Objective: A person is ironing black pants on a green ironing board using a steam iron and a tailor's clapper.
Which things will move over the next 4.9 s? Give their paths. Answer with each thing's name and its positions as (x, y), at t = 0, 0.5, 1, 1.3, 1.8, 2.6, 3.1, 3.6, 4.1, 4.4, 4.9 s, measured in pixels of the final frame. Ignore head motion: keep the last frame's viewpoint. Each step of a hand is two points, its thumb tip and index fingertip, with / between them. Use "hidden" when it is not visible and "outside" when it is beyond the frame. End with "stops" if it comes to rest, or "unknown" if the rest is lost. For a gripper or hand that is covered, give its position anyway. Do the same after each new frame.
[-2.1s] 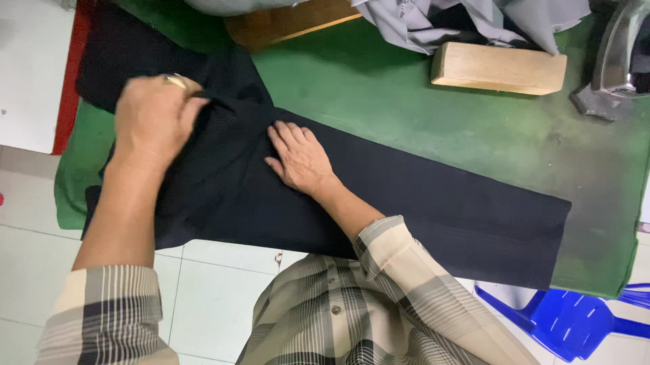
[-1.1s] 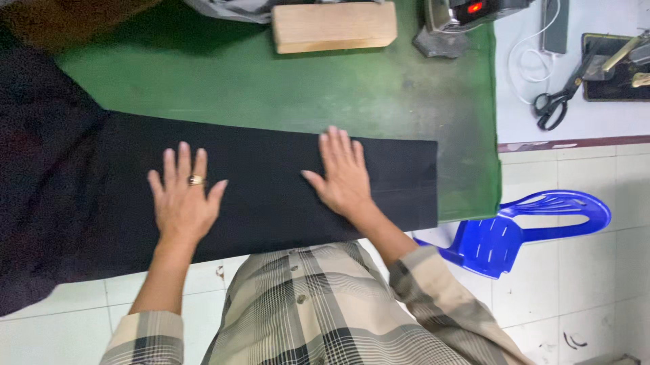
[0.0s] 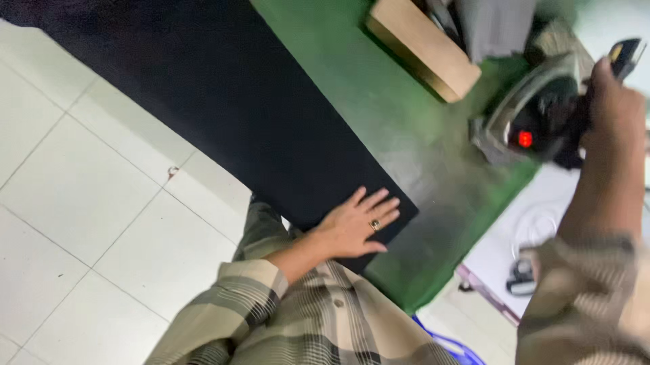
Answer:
steam iron: (548, 114) (318, 122) (352, 163) (388, 209) (394, 249) (342, 184) (245, 119) (266, 53) (242, 17) (329, 122) (436, 238)
left hand: (387, 254)/(399, 216) (409, 253)/(411, 210) (416, 283)/(429, 241) (372, 266)/(344, 269) (332, 190)/(332, 160) (243, 108)/(229, 63) (178, 45)/(170, 5) (203, 22)/outside (193, 9)/outside (246, 52)/(235, 5) (241, 51)/(230, 2)
right hand: (600, 62)/(579, 92) (290, 100)/(323, 113) (328, 157)/(357, 155) (373, 215)/(400, 211) (378, 291)/(404, 265) (316, 186)/(355, 184) (180, 102)/(232, 110) outside/(270, 27) outside (298, 89)/(337, 111) (435, 238)/(450, 245)

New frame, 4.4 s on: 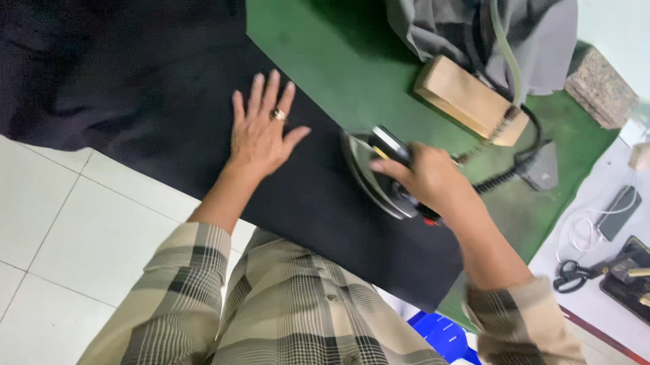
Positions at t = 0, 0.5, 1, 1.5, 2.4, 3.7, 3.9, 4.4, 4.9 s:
steam iron: (388, 177) (491, 259) (391, 215) (267, 153) (374, 175) (363, 210) (374, 229) (398, 216) (398, 181)
wooden tailor's clapper: (471, 100) (471, 100) (471, 100) (471, 100) (471, 100) (293, 94) (265, 93) (208, 201) (265, 187)
left hand: (309, 132)/(292, 89) (305, 132)/(287, 87) (247, 118)/(235, 99) (178, 151)/(157, 125) (303, 175)/(290, 131) unknown
right hand: (373, 170)/(405, 177) (501, 271)/(511, 270) (384, 219)/(412, 225) (213, 165)/(255, 149) (360, 161)/(391, 174) (344, 229)/(379, 223) (351, 275)/(381, 245) (379, 235)/(410, 227) (384, 173)/(416, 178)

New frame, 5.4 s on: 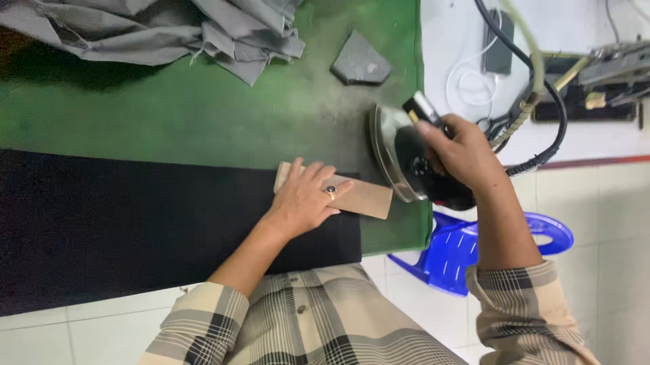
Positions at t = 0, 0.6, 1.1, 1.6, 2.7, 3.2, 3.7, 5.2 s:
black pants: (91, 223) (91, 223) (91, 223) (91, 223) (5, 66) (131, 107) (146, 137) (223, 122)
steam iron: (418, 157) (562, 121) stops
wooden tailor's clapper: (333, 191) (427, 228) (357, 177) (321, 60) (356, 10) stops
left hand: (340, 215)/(355, 189) (417, 247)/(448, 230) (354, 196)/(380, 182) (287, 57)/(306, 39) outside (14, 102)/(22, 83) outside (117, 18)/outside
right hand: (416, 130)/(430, 146) (632, 67)/(600, 102) (557, 173)/(569, 167) (326, 130)/(358, 97) (474, 209)/(479, 205) (534, 240)/(529, 236) (480, 325)/(480, 332) (253, 157)/(272, 111)

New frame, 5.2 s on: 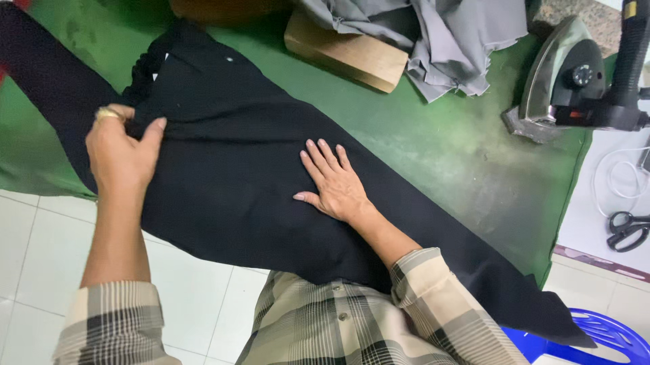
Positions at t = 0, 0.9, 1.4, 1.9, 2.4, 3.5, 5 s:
black pants: (269, 182) (263, 181) (259, 173) stops
steam iron: (577, 81) (577, 81) (577, 81) (577, 81) (577, 81) (577, 81) (527, 155)
left hand: (159, 125)/(132, 120) (196, 72)/(178, 57) (318, 197)/(306, 168) (324, 135)/(312, 100) (327, 193)/(316, 162) (346, 150)/(335, 120) (376, 183)/(374, 168)
right hand: (294, 204)/(299, 158) (275, 166)/(285, 118) (357, 217)/(378, 180) (360, 217)/(388, 181) (353, 217)/(381, 181) (324, 178)/(340, 142) (538, 120)/(549, 139)

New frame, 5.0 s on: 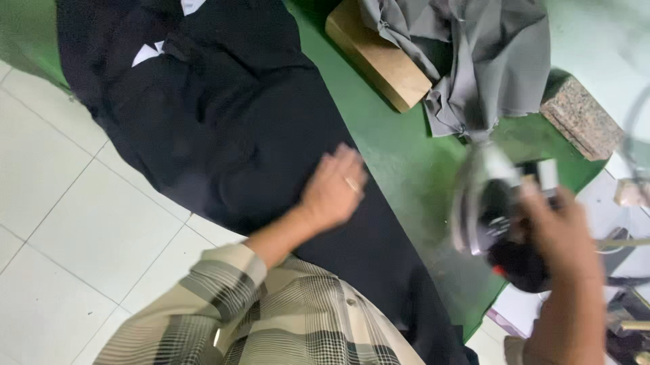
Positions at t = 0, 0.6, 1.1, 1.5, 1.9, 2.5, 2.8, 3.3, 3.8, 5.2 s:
steam iron: (500, 218) (364, 170) (347, 121) (354, 135) (383, 211) (437, 241) (563, 199) (567, 178) stops
wooden tailor's clapper: (378, 57) (378, 57) (378, 57) (378, 57) (378, 57) (378, 57) (378, 57) (378, 57) (380, 63) (405, 215)
left hand: (357, 193)/(361, 178) (317, 111)/(328, 80) (307, 135)/(313, 108) (327, 211)/(316, 173) (316, 206)/(302, 166) (312, 206)/(301, 167) (310, 202)/(299, 165) (312, 204)/(302, 166) (318, 205)/(305, 168) (180, 103)/(176, 101)
right hand: (520, 189)/(523, 211) (346, 147)/(370, 155) (331, 82)/(355, 96) (334, 103)/(362, 116) (365, 195)/(391, 200) (440, 226)/(454, 238) (621, 154)/(598, 187) (638, 125)/outside (382, 107)/(408, 71) (403, 240)/(418, 216)

